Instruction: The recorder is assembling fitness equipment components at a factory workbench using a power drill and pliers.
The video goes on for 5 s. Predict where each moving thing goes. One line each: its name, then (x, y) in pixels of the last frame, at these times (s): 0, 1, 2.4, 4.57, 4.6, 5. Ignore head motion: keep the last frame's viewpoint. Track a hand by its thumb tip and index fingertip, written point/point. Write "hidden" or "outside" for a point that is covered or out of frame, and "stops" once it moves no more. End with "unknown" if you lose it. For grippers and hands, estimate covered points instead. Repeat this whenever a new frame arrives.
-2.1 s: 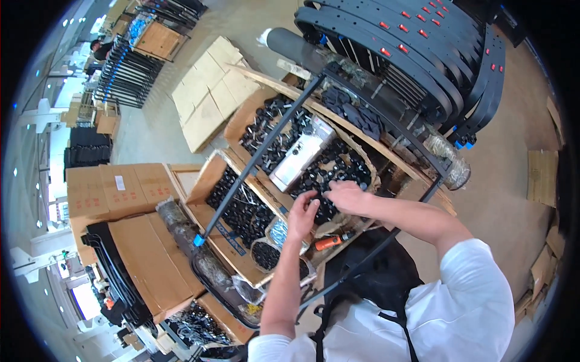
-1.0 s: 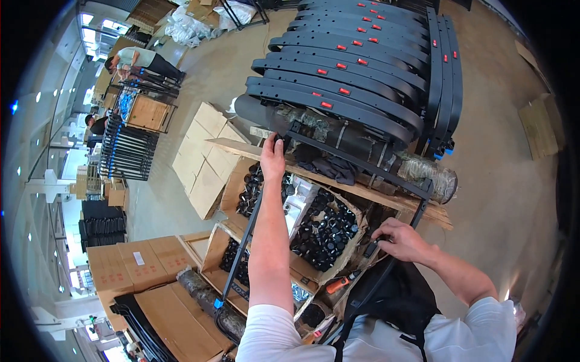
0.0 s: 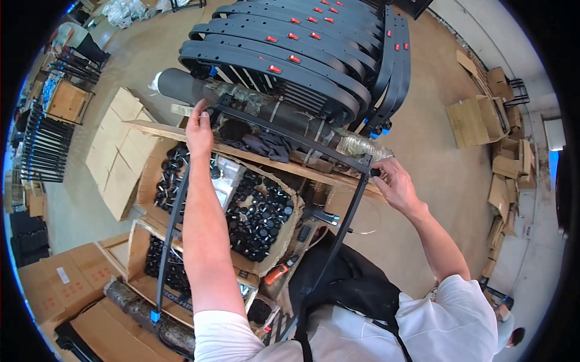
black threaded knob: (208, 110) (215, 108) (216, 109) (224, 103) stops
left hand: (203, 112)/(205, 101) (212, 109)/(211, 102) (216, 109)/(215, 100) (219, 112)/(214, 105) (218, 110)/(214, 104) (171, 184)/(173, 178)
right hand: (378, 180)/(375, 168) (369, 177)/(374, 167) (395, 190)/(395, 183) (371, 179)/(383, 173) stops

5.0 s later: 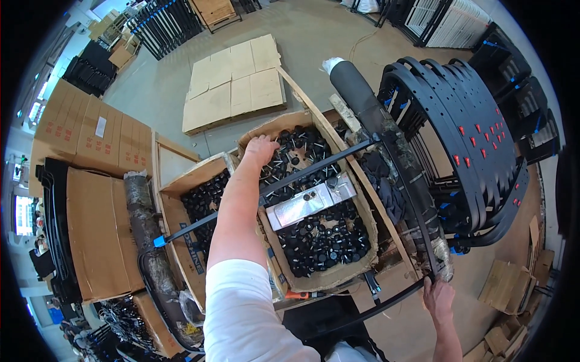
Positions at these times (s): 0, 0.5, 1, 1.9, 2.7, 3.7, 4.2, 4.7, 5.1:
black knob with bolt: hidden hidden (277, 199) (258, 302) (265, 328) (302, 341) (307, 340) (306, 335) (315, 332)
black knob with bolt: (307, 196) (307, 196) (307, 196) (304, 202) (250, 164) (236, 157) (245, 162) (247, 163) (251, 165)
left hand: (271, 151)/(276, 147) (278, 150)/(278, 145) (278, 202)/(281, 189) (258, 306)/(261, 296) (266, 332)/(265, 321) (304, 346)/(303, 336) (311, 345)/(316, 333) (308, 339)/(314, 332) (315, 338)/(317, 330)
right hand: (429, 280)/(437, 282) (429, 281)/(436, 284) (387, 252)/(390, 248) (276, 244)/(275, 231) (232, 195)/(234, 183) (222, 189)/(228, 176) (239, 188)/(239, 182) (230, 188)/(242, 182) (240, 196)/(246, 183)

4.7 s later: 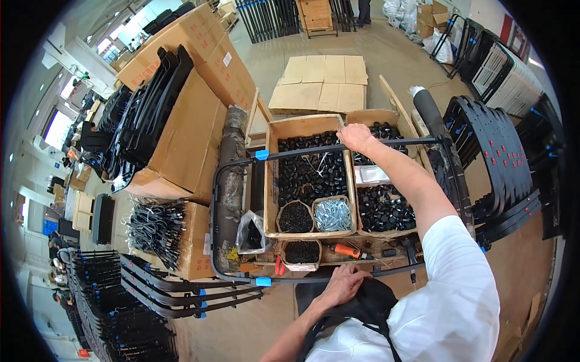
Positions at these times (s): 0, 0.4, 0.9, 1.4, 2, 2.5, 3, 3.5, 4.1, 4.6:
black knob with bolt: (361, 275) (368, 276) (362, 273) (366, 274) (378, 269) (369, 272) hidden hidden hidden hidden
left hand: (361, 280)/(368, 274) (366, 282)/(370, 275) (361, 280)/(365, 274) (371, 279)/(374, 266) (374, 280)/(377, 275) (365, 282)/(373, 270) (368, 278)/(374, 260) (367, 278)/(363, 267) (367, 273)/(356, 268) (369, 275)/(357, 271)
right hand: (340, 137)/(347, 137) (347, 143)/(351, 138) (338, 138)/(348, 135) (352, 146)/(352, 138) (353, 135)/(353, 132) (342, 136)/(347, 135) (348, 137)/(357, 130) (362, 155)/(364, 141) (360, 141)/(360, 137) (353, 140)/(355, 137)

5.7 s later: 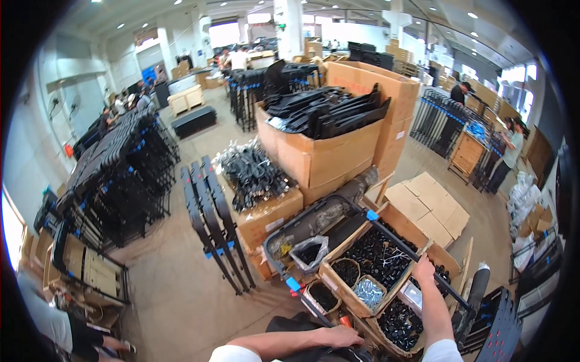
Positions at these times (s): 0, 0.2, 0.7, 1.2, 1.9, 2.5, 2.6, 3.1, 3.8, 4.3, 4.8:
bundled black cord: hidden hidden (230, 178) (240, 176) (244, 129) (327, 290) (330, 296) stops
left hand: (352, 351)/(359, 345) (350, 350)/(367, 347) (236, 176)/(233, 175) (244, 176)/(242, 182) (247, 140)/(246, 139) (315, 297)/(313, 290) (314, 302)/(310, 295) stops
right hand: (415, 265)/(423, 258) (386, 299)/(392, 285) (355, 344)/(361, 338) (371, 353)/(379, 360) (371, 355)/(381, 348) (356, 352)/(367, 355) (359, 349)/(371, 355) outside (354, 361)/(363, 360) outside (353, 350)/(362, 349)

